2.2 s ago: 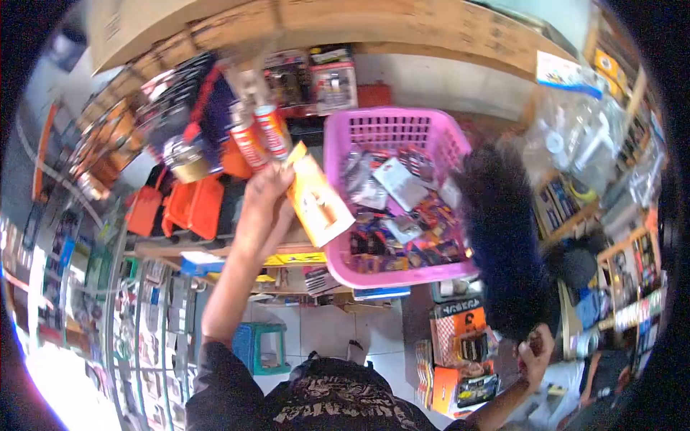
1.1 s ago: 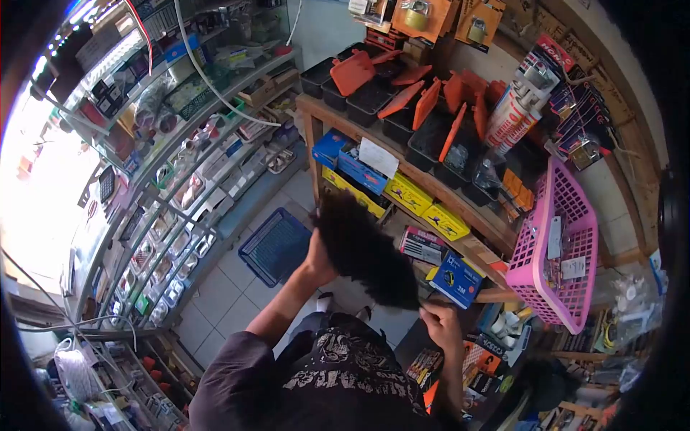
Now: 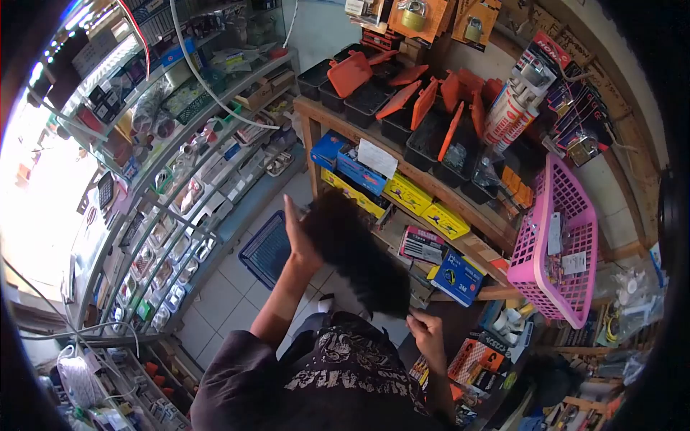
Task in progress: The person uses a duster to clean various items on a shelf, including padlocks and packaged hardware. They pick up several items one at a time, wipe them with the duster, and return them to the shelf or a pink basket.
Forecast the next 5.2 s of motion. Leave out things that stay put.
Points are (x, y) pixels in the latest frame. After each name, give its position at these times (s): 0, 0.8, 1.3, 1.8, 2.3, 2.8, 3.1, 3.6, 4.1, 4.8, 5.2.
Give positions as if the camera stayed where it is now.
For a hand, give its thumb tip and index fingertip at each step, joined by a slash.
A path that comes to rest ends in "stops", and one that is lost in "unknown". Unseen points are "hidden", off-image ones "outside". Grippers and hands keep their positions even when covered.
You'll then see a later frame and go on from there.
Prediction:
black feather duster: (358, 254) (351, 254) (359, 252) (357, 248) (362, 263) (355, 250) (337, 243) (318, 246) (313, 250) (392, 268) (592, 251)
orange carded padlock: (312, 219) hidden hidden hidden (310, 214) (304, 224) (300, 231) hidden hidden (283, 222) (314, 217)
left hand: (289, 197)/(336, 191) (295, 192)/(344, 183) (295, 187)/(341, 180) (297, 192)/(333, 182) (285, 194)/(319, 187) (316, 214)/(323, 205) (280, 205)/(312, 195) (238, 212)/(280, 197) (235, 209)/(277, 191) (250, 205)/(281, 196) (294, 195)/(318, 193)
right hand: (406, 317)/(404, 321) (399, 313)/(408, 323) (407, 315)/(405, 317) (401, 311)/(397, 312) (407, 320)/(403, 323) (399, 314)/(392, 316) (383, 301)/(385, 304) (376, 294)/(372, 289) (378, 297)/(379, 301) (460, 316)/(458, 310) (586, 315)/(592, 307)

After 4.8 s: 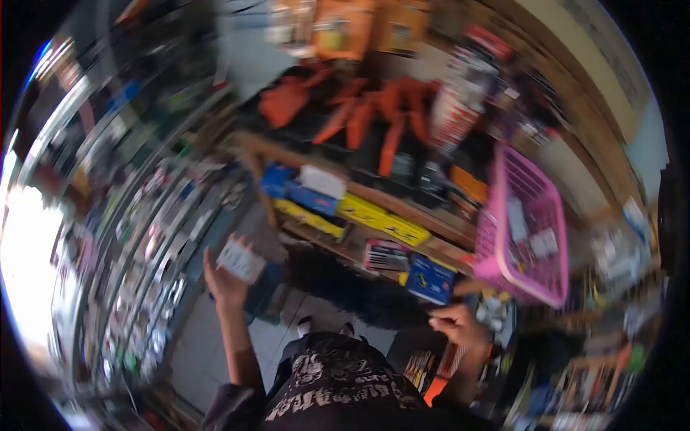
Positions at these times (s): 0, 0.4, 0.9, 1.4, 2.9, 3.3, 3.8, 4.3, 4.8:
black feather duster: (354, 289) (558, 231) (533, 225) stops
orange carded padlock: (240, 261) (269, 251) (324, 259) (384, 99) (374, 26) (379, 25) (396, 41) (404, 31) (408, 34)
left hand: (206, 249)/(234, 235) (246, 233)/(270, 227) (320, 235)/(324, 233) (383, 120)/(346, 43) (373, 30)/outside (357, 13)/(370, 11) (396, 47)/(372, 13) (414, 76)/(385, 36) (409, 70)/(406, 43)
right hand: (432, 322)/(429, 316) (564, 292)/(569, 283) (494, 253)/(495, 242) (397, 130)/(383, 143) (380, 50)/(362, 65) (449, 50)/(441, 44) (426, 52)/(414, 56) (427, 35)/(421, 39) (449, 37)/(438, 34)

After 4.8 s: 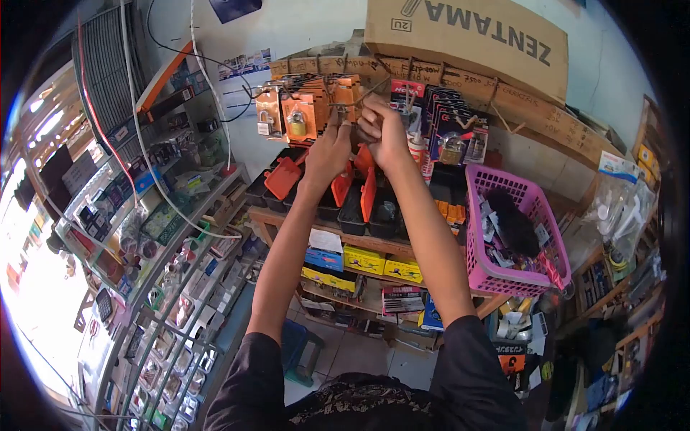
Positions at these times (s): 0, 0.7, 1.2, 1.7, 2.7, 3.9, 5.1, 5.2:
black feather duster: (513, 224) (513, 224) (513, 224) (513, 224) (513, 224) (571, 264) (580, 267) (581, 268)
left hand: (352, 135)/(346, 115) (346, 128)/(331, 106) (364, 60)/(380, 56) (361, 79)/(377, 61) (336, 94)/(343, 69) (510, 262)/(517, 253) (488, 221)/(502, 218) (488, 221)/(502, 217)
right hand: (370, 100)/(362, 101) (379, 80)/(377, 82) (372, 86)/(372, 85) (373, 87)/(376, 85) (432, 216)/(414, 223) (593, 334)/(600, 319) (580, 342)/(587, 334) (578, 342)/(584, 336)

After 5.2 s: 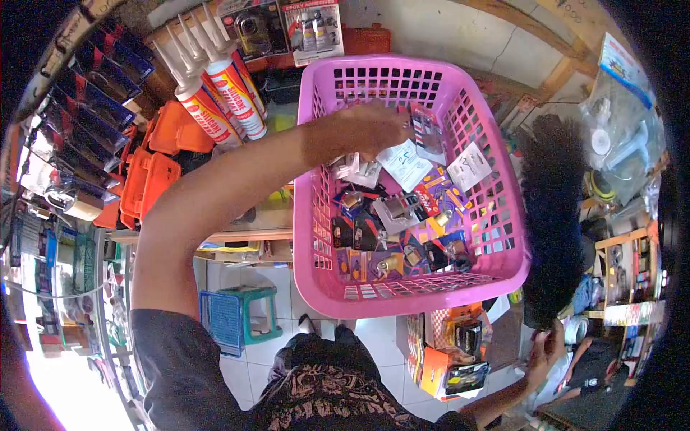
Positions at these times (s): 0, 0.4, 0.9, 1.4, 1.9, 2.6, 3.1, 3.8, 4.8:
black feather duster: (553, 221) (554, 232) (552, 242) (565, 240) (602, 274) (196, 332) (194, 336) (196, 325) (194, 324)
red HONA padlock pack: (405, 164) (423, 173) (450, 172) (185, 311) (252, 365) (174, 341) (140, 325) (120, 357) (123, 330)
left hand: (368, 150)/(396, 136) (401, 160)/(397, 158) (421, 129)/(406, 119) (158, 222)/(178, 225) (245, 325)/(271, 322) (133, 315)/(144, 299) (150, 308)/(167, 286) (126, 322)/(138, 305) (135, 301)/(153, 281)
right hand: (538, 334)/(551, 317) (535, 342)/(546, 327) (530, 346)/(538, 333) (525, 349)/(534, 333) (499, 380)/(511, 358) (251, 376)/(261, 379) (244, 385)/(257, 389) (246, 377)/(258, 387) (247, 373)/(262, 381)

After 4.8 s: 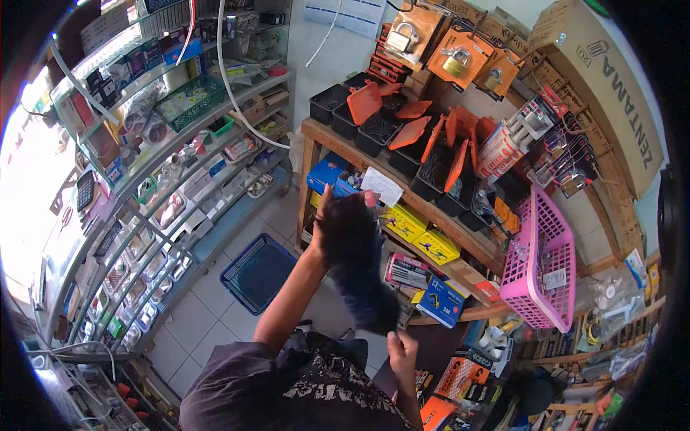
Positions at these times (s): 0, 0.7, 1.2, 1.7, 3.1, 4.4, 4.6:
black feather duster: (358, 262) (370, 241) (373, 230) (356, 243) (556, 276) (551, 272) (551, 272)
red HONA padlock pack: (364, 210) (357, 224) (351, 238) (366, 203) (371, 244) (523, 175) (558, 169)
left hand: (338, 195)/(367, 199) (348, 236)/(367, 233) (346, 184)/(376, 202) (327, 176)/(365, 181) (370, 216)/(380, 220) (524, 95)/(531, 131) (520, 129)/(517, 121)
right hand: (392, 333)/(393, 347) (413, 306)/(419, 321) (397, 303)/(400, 319) (390, 312)/(393, 329) (565, 315)/(571, 318) (529, 209)/(508, 198) (559, 202)/(537, 187)

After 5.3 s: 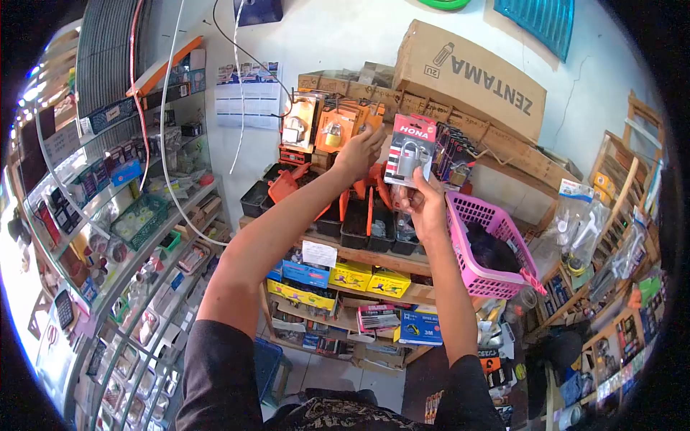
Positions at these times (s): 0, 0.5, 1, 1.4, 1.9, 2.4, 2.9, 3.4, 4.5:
black feather duster: (493, 249) (493, 249) (493, 249) (493, 249) (493, 249) (493, 249) (509, 246) (537, 257) (573, 287)
red HONA padlock pack: (410, 152) (405, 150) (399, 144) (396, 138) (392, 129) (392, 129) (392, 129) hidden hidden
red and white padlock pack: hidden hidden hidden hidden hidden hidden (461, 232) (455, 233) (530, 253)
left hand: (372, 161)/(373, 144) (368, 161)/(368, 148) (366, 158)/(370, 144) (366, 157)/(365, 144) (372, 164)/(374, 146) (438, 249)/(437, 233) (467, 220)/(468, 219) (453, 226)/(459, 229) (527, 249)/(531, 245)
right hand: (420, 167)/(407, 169) (415, 162)/(405, 166) (402, 156)/(396, 162) (396, 143)/(394, 148) (396, 158)/(392, 163) (512, 264)/(516, 249) (533, 271)/(532, 260) (561, 294)/(562, 283) (520, 317)/(520, 317)

